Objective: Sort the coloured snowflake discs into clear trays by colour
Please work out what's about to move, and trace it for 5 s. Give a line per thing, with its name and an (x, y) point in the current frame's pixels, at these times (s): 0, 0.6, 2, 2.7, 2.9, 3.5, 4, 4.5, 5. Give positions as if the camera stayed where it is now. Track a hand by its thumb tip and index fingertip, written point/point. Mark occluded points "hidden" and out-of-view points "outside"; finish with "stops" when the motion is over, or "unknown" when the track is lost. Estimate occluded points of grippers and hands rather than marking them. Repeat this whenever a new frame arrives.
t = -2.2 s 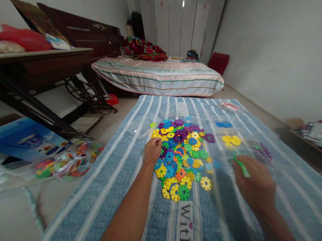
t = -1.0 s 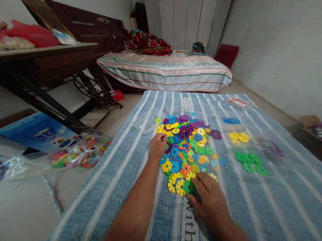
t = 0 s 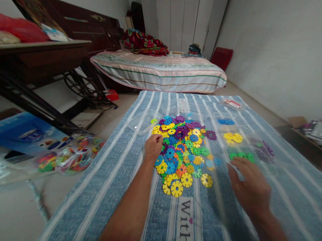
green snowflake disc: hidden hidden (195, 167) (194, 172) (196, 174) (246, 159) hidden hidden hidden
yellow snowflake disc: (187, 179) (187, 179) (187, 179) (187, 179) (187, 179) (187, 179) (187, 179) (187, 179) (194, 184)
right hand: (230, 167)/(231, 163) (196, 176)/(199, 172) (208, 170)/(205, 165) (196, 174)/(192, 169) (197, 177)/(192, 171) (234, 158)/(236, 154) (191, 186)/(190, 178) (187, 189)/(189, 178) (197, 182)/(195, 183)

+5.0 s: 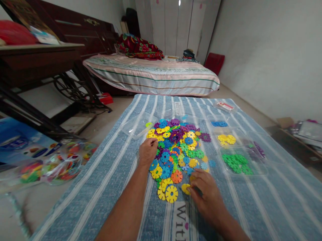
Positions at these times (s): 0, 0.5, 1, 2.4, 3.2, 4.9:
right hand: (192, 186)/(190, 187) (215, 157)/(214, 153) (171, 201)/(171, 189) (205, 164)/(201, 163) (180, 189)/(175, 182) unknown

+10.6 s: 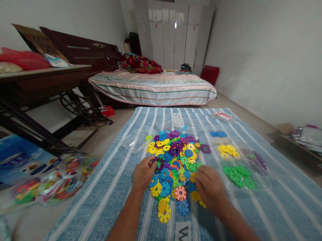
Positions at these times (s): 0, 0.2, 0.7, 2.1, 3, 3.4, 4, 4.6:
yellow snowflake disc: (164, 206) (164, 206) (164, 206) (174, 210) (199, 180) hidden hidden hidden
right hand: (199, 177)/(196, 173) (182, 194)/(177, 192) (177, 210)/(173, 204) (176, 209)/(180, 211) (199, 180)/(198, 182) (213, 161)/(215, 158) (172, 209)/(170, 201) (166, 207)/(167, 194)

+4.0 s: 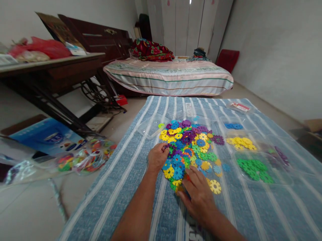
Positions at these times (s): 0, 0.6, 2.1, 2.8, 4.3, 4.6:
right hand: (182, 188)/(181, 181) (177, 186)/(178, 175) (235, 147)/(236, 143) (187, 186)/(184, 180) (175, 187)/(177, 182) (180, 186)/(178, 184)

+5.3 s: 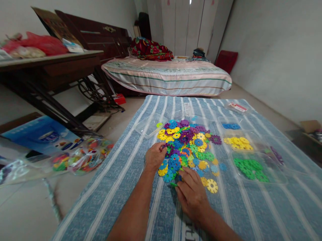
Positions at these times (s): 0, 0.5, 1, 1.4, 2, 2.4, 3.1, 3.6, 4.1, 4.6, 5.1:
green snowflake disc: (174, 184) (228, 140) (236, 142) stops
green snowflake disc: hidden hidden hidden hidden hidden hidden hidden (188, 173) (188, 170) (194, 150) (198, 152)
right hand: (181, 187)/(176, 186) (225, 147)/(226, 141) (185, 179)/(183, 175) (182, 183)/(184, 174) (182, 182)/(185, 172) (183, 181)/(184, 175) (192, 176)/(188, 171) (188, 180)/(186, 179) (190, 176)/(186, 174) (201, 157)/(198, 153) (204, 156)/(200, 156)

